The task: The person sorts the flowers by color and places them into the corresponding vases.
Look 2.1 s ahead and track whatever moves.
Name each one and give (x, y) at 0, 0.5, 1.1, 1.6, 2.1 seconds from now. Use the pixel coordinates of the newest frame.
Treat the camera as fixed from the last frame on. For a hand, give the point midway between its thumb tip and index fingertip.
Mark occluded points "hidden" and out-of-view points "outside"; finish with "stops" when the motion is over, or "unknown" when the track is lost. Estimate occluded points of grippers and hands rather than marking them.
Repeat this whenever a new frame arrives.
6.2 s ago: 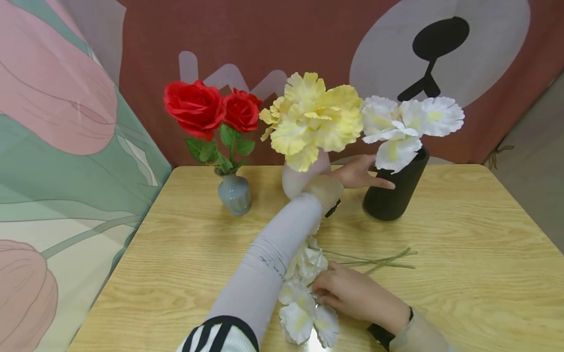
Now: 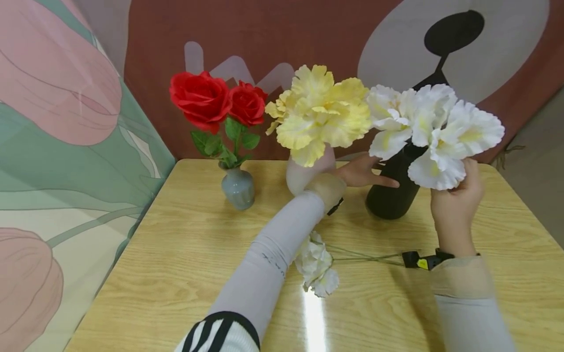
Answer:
right hand: (441, 155) (414, 190) (349, 237) (336, 257) (338, 264)

